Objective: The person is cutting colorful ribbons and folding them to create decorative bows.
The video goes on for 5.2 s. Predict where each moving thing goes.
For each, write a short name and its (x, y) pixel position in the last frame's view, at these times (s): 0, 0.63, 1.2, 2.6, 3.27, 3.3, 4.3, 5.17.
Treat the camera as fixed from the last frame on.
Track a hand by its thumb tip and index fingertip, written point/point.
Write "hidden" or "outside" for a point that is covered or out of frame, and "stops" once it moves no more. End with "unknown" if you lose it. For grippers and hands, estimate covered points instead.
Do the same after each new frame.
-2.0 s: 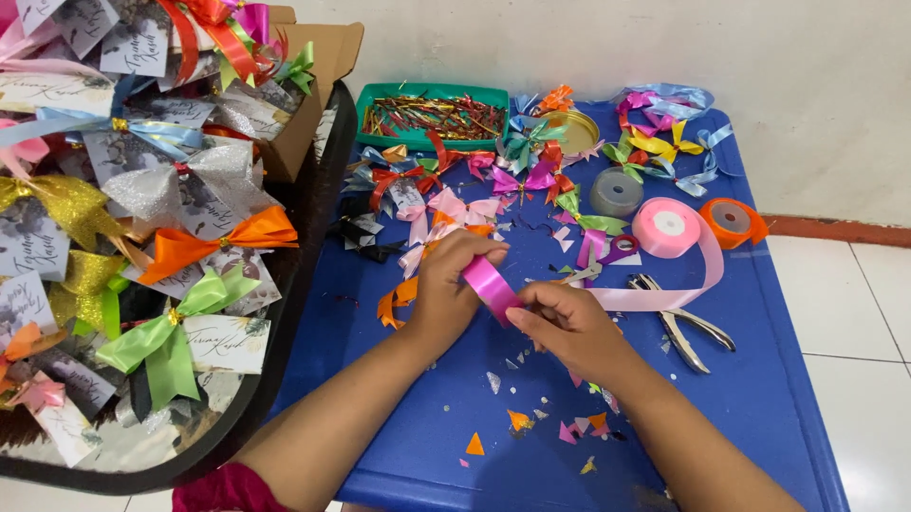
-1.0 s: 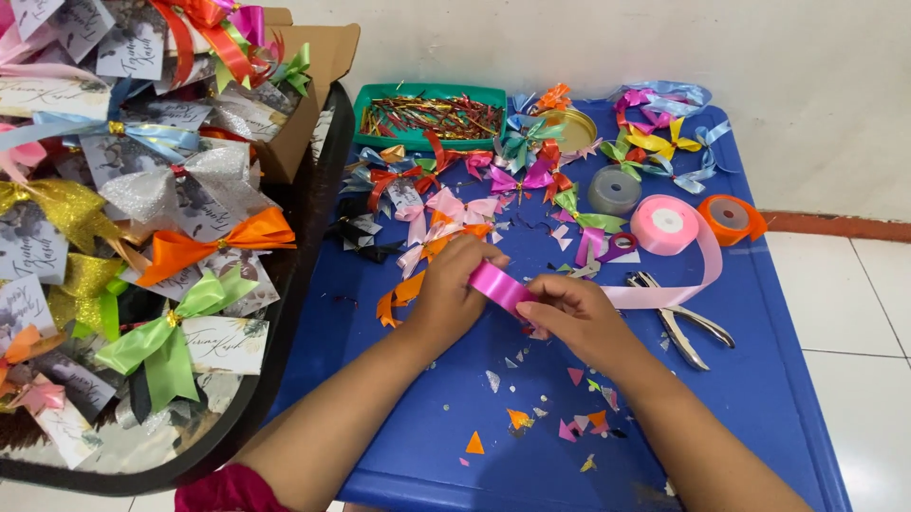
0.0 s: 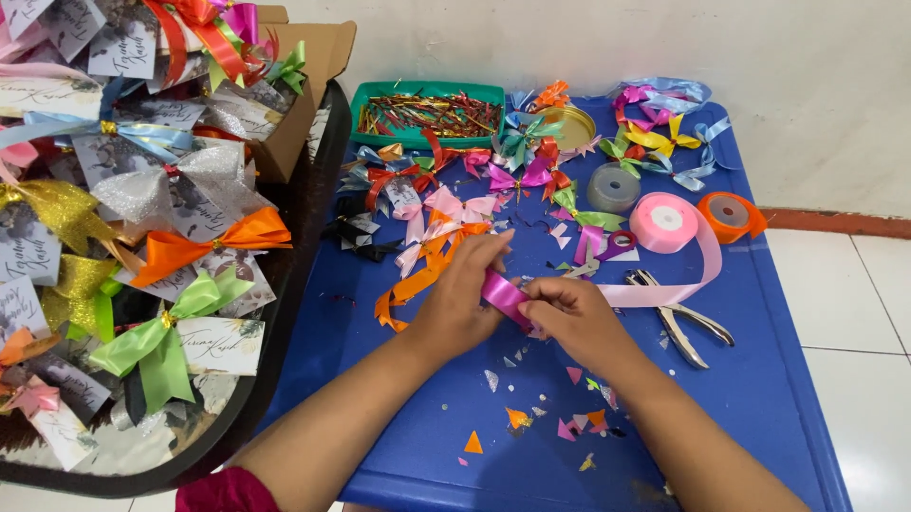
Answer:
magenta ribbon roll: (505, 299) (502, 272) (509, 286) (524, 316) (497, 285) (497, 281) (489, 265) (499, 267)
left hand: (513, 284)/(513, 236) (489, 257)/(491, 230) (493, 258)/(515, 237) (518, 274)/(539, 268) (475, 250)/(491, 236) (470, 247)/(487, 230) (458, 238)/(478, 212) (467, 244)/(494, 225)
right hand: (522, 307)/(517, 320) (537, 312)/(515, 306) (526, 289)/(517, 297) (528, 295)/(527, 316) (519, 327)/(499, 306) (514, 326)/(498, 304) (513, 301)/(517, 250) (516, 303)/(527, 284)

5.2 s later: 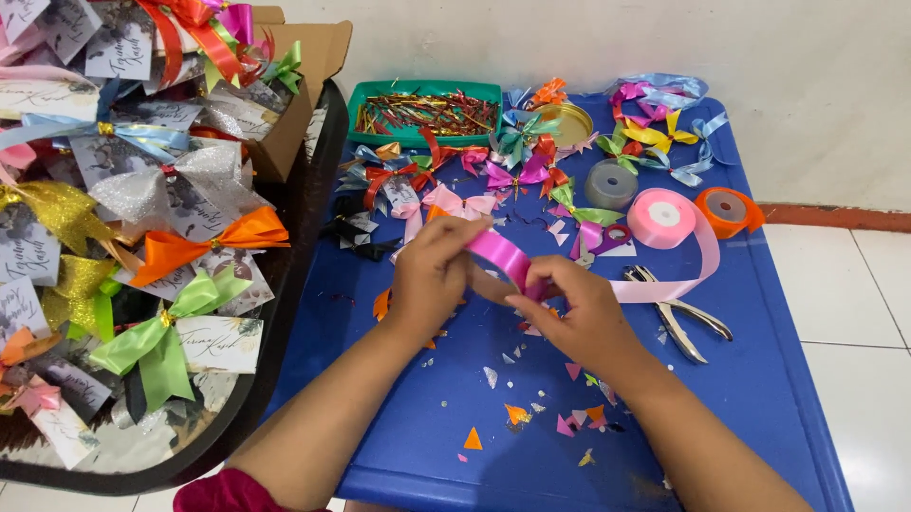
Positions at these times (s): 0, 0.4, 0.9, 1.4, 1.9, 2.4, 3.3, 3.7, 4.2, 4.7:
magenta ribbon roll: (495, 265) (464, 238) (488, 260) (495, 255) (500, 266) (489, 255) (430, 208) (428, 209) (412, 203) (433, 216)
magenta ribbon strip: hidden hidden hidden hidden hidden (580, 239) (587, 225) (617, 217) (662, 209) (662, 204)
left hand: (463, 242)/(490, 223) (451, 226)/(455, 203) (462, 236)/(472, 205) (460, 235)/(470, 203) (462, 248)/(492, 215) (448, 240)/(465, 199) (427, 229)/(411, 209) (429, 231)/(413, 215) (414, 225)/(410, 212) (425, 216)/(422, 197)
right hand: (512, 300)/(523, 281) (548, 268)/(554, 249) (512, 296)/(525, 252) (531, 274)/(537, 245) (537, 268)/(539, 243) (570, 248)/(553, 269) (633, 221)/(616, 232) (678, 209)/(668, 219) (757, 205)/(738, 209) (749, 198)/(732, 200)

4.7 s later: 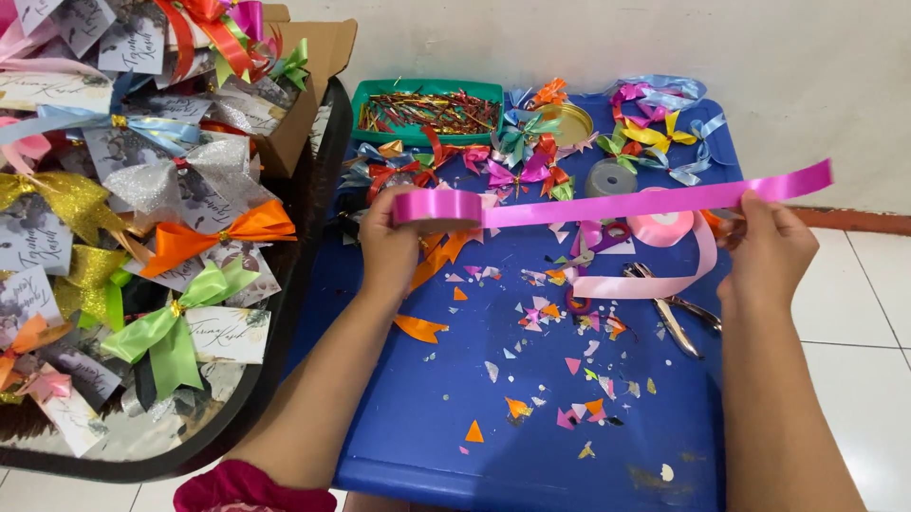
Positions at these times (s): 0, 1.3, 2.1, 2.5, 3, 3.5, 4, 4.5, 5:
magenta ribbon roll: (437, 210) (435, 206) (433, 208) (426, 204) (423, 202) (424, 197) (413, 193) (422, 194) (441, 207)
purple-handled scissors: (579, 272) (579, 272) (591, 285) (595, 281) (665, 191) (640, 218) (572, 262) (490, 286) (503, 287)
magenta ribbon strip: (662, 201) (558, 218) (554, 242) (551, 242) (534, 205) (513, 245) (520, 223) (533, 212) (547, 221)
left hand: (429, 211)/(426, 191) (422, 212)/(423, 194) (421, 210)/(419, 192) (413, 206)/(411, 188) (417, 205)/(416, 195) (419, 205)/(415, 184) (396, 196)/(413, 188) (402, 195)/(419, 190) (423, 202)/(439, 198)
right hand: (747, 194)/(730, 196) (620, 252)/(625, 234) (606, 303)/(598, 267) (625, 303)/(605, 268) (653, 266)/(652, 191) (607, 236)/(610, 210) (523, 278)/(544, 268) (476, 323)/(474, 303) (488, 303)/(477, 291)

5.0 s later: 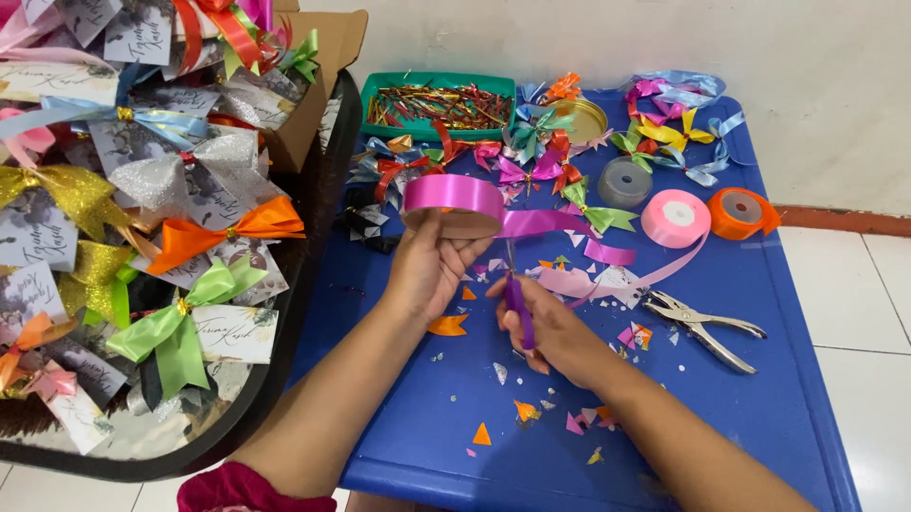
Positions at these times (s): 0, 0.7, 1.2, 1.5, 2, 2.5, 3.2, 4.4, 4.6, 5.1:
magenta ribbon roll: (453, 206) (459, 211) (456, 209) (455, 208) (455, 222) (455, 257) (440, 262) stops
purple-handled scissors: (515, 290) (523, 279) (521, 278) (520, 278) (642, 238) (625, 240) (676, 230) (560, 285) (541, 292) (609, 251)
magenta ribbon strip: (562, 223) (568, 224) (566, 223) (568, 233) (568, 233) (545, 244) (594, 287) (540, 408) (520, 365) (475, 375)
left hand: (435, 201)/(450, 197) (442, 205)/(460, 191) (438, 201)/(457, 189) (436, 201)/(456, 192) (429, 220)/(448, 194) (456, 248)/(426, 216) (581, 352)/(593, 319) (549, 294)/(542, 233) (506, 237)/(524, 231) (484, 230)/(527, 294)
right hand: (500, 307)/(488, 294) (508, 299)/(498, 289) (505, 303)/(500, 296) (506, 300)/(500, 299) (631, 239)/(604, 229) (583, 255)/(625, 221) (610, 231)/(657, 216) (531, 327)/(536, 279) (521, 346)/(522, 295) (543, 277)/(568, 250)

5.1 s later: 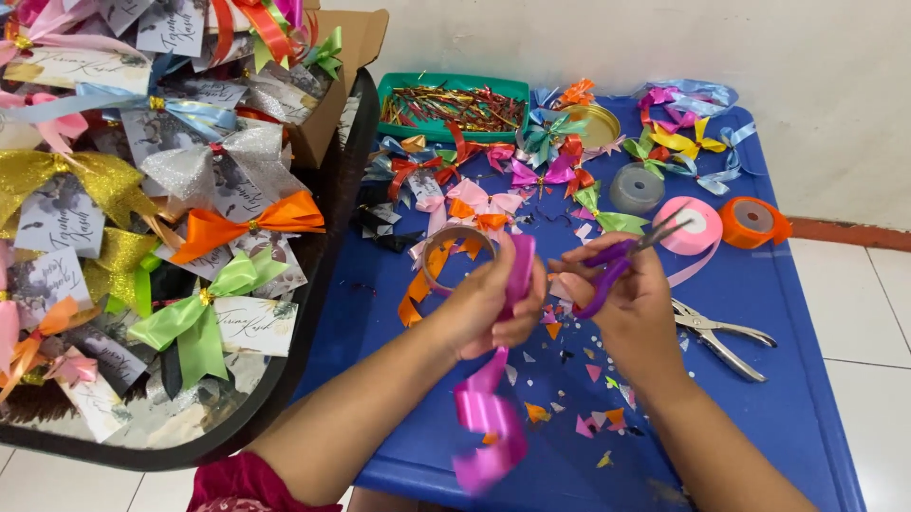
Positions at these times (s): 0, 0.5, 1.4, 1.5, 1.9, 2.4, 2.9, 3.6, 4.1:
purple-handled scissors: (626, 253) (606, 262) (627, 255) (623, 256) (610, 248) (564, 288) (559, 291) (555, 289) (572, 280)
magenta ribbon strip: (491, 373) (463, 413) (419, 457) (418, 457) (419, 459) (402, 466) (404, 466) (404, 467) (480, 394)
left hand: (503, 230)/(544, 294) (519, 246)/(527, 334) (564, 290)/(569, 301) (564, 283)/(568, 303) (541, 269)/(553, 297) (525, 249)/(541, 282) (526, 253)/(550, 279) (523, 252)/(543, 280) (501, 234)/(519, 231)
right hand: (560, 278)/(585, 251) (547, 297)/(566, 265) (570, 269)/(594, 257) (567, 271)/(590, 259) (564, 276)/(574, 257) (539, 318)/(534, 295) (538, 324)/(532, 298) (538, 325)/(534, 310) (532, 312)/(542, 274)

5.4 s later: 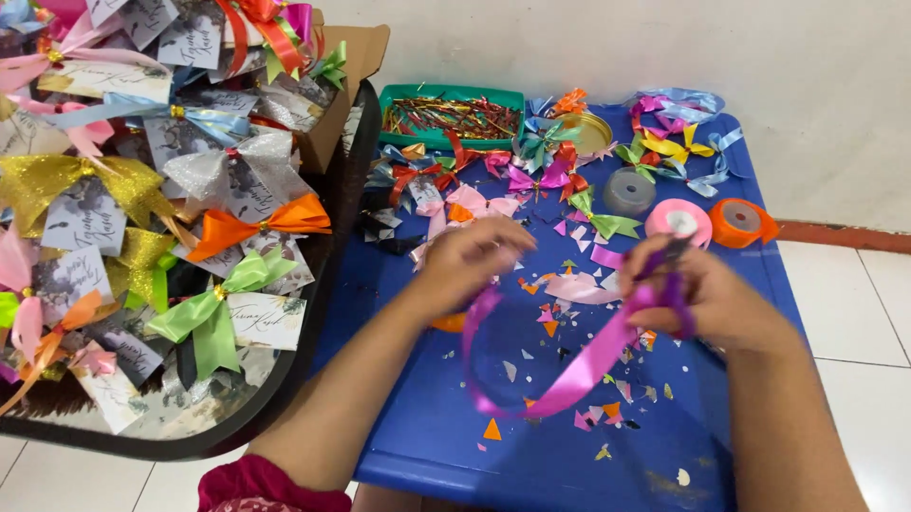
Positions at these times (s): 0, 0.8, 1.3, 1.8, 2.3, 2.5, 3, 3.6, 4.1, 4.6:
purple-handled scissors: (665, 277) (598, 271) (567, 285) (595, 279) (610, 271) (615, 269) (595, 284) (618, 269) (624, 267) (635, 267)
magenta ribbon strip: (562, 391) (556, 337) (565, 357) (544, 343) (526, 361) (527, 362) (529, 362) (566, 284) (572, 285) (553, 261)
left hand: (516, 254)/(530, 248) (551, 281)/(552, 279) (550, 269)/(566, 272) (542, 259)/(551, 268) (563, 288)/(567, 300) (563, 292)/(567, 300) (559, 294)/(563, 295) (560, 289)/(567, 295) (562, 292)/(569, 298) (539, 272)/(547, 282)
right hand: (629, 324)/(630, 288) (563, 272)/(603, 251) (563, 281)/(574, 263) (557, 272)/(587, 251) (569, 287)/(592, 262) (575, 290)/(594, 262) (566, 292)/(586, 271) (582, 283)/(603, 261) stops

